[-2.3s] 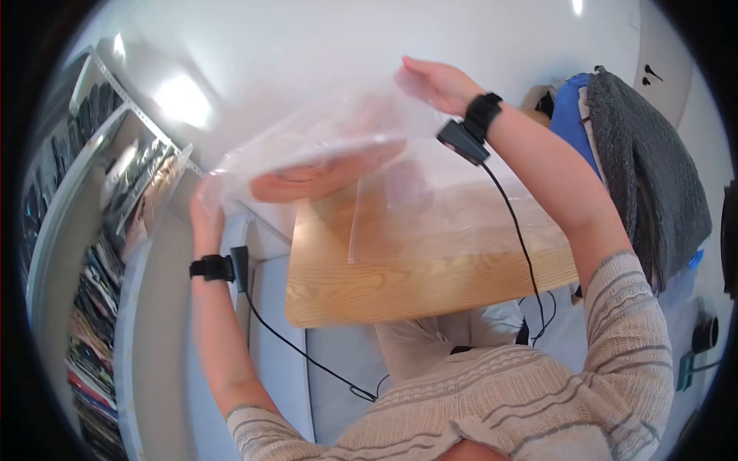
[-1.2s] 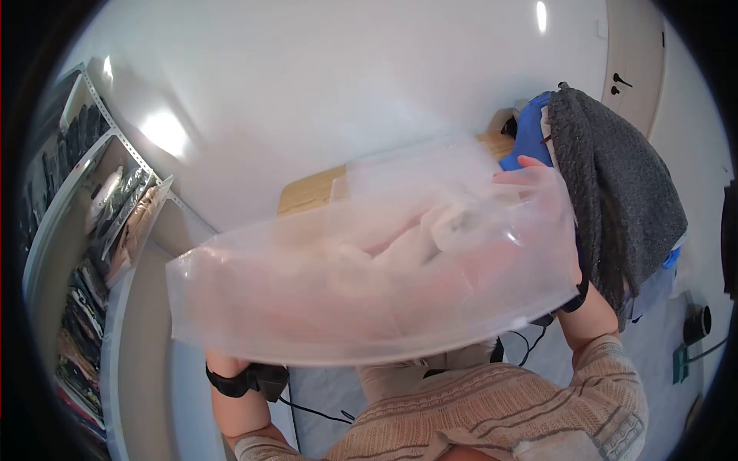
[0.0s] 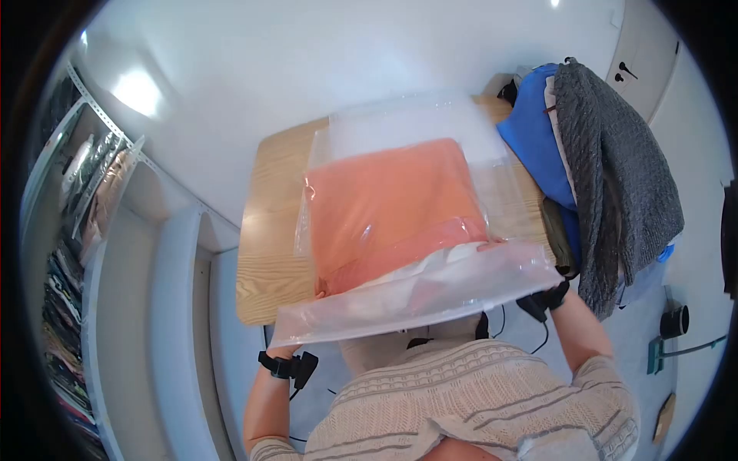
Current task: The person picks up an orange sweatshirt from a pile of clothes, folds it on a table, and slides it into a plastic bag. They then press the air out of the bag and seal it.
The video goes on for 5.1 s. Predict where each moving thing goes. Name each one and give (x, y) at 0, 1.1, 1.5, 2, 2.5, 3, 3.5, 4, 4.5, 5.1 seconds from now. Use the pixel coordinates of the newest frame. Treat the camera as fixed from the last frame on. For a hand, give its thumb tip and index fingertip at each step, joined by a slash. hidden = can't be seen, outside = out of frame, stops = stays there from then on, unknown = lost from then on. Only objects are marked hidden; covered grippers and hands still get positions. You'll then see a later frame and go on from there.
orange sweatshirt in a clear zip bag: (394, 225) (397, 222) (392, 224) (389, 222) (392, 207) (392, 201) (397, 206) (394, 200) (402, 203) (399, 208)
left hand: (319, 310)/(322, 298) (296, 276)/(315, 280) (294, 274)/(312, 276) (354, 281)/(337, 245) (388, 261)/(391, 222) (389, 259)/(393, 223) (388, 256)/(392, 220) (390, 257)/(392, 221) (388, 256)/(391, 219) (366, 267)/(374, 229)
right hand: (498, 256)/(486, 251) (515, 212)/(508, 224) (476, 257)/(476, 232) (403, 260)/(385, 236) (428, 242)/(416, 218) (428, 245)/(417, 221) (447, 241)/(437, 215) (446, 199)/(443, 191) (490, 186)/(491, 183) (486, 270)/(470, 249)

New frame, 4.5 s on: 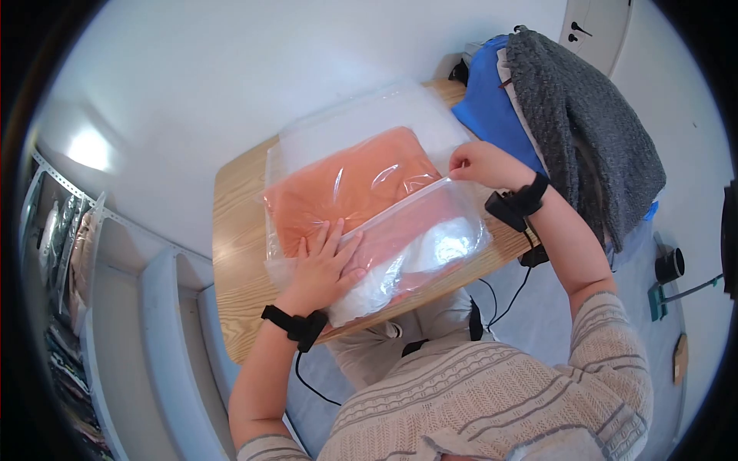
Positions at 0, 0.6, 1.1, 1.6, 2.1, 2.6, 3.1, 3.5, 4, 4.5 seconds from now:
orange sweatshirt in a clear zip bag: (363, 216) (360, 224) (358, 222) (355, 211) (295, 206) (323, 246) (310, 242) (302, 279) (304, 267) (302, 268)
left hand: (360, 274)/(356, 234) (339, 291)/(338, 252) (335, 342)/(318, 288) (310, 304)/(296, 265) (161, 255)/(154, 227) (215, 277)/(200, 255) (237, 298)/(221, 268) (217, 288)/(211, 287) (316, 337)/(283, 294) (311, 332)/(277, 297)
right hand: (454, 179)/(454, 175) (464, 268)/(444, 251) (464, 255)/(442, 227) (457, 205)/(435, 185) (440, 96)/(434, 99) (458, 245)/(437, 170) (421, 209)/(417, 202) (355, 209)/(353, 223) (457, 192)/(469, 168) (465, 162)/(473, 157)

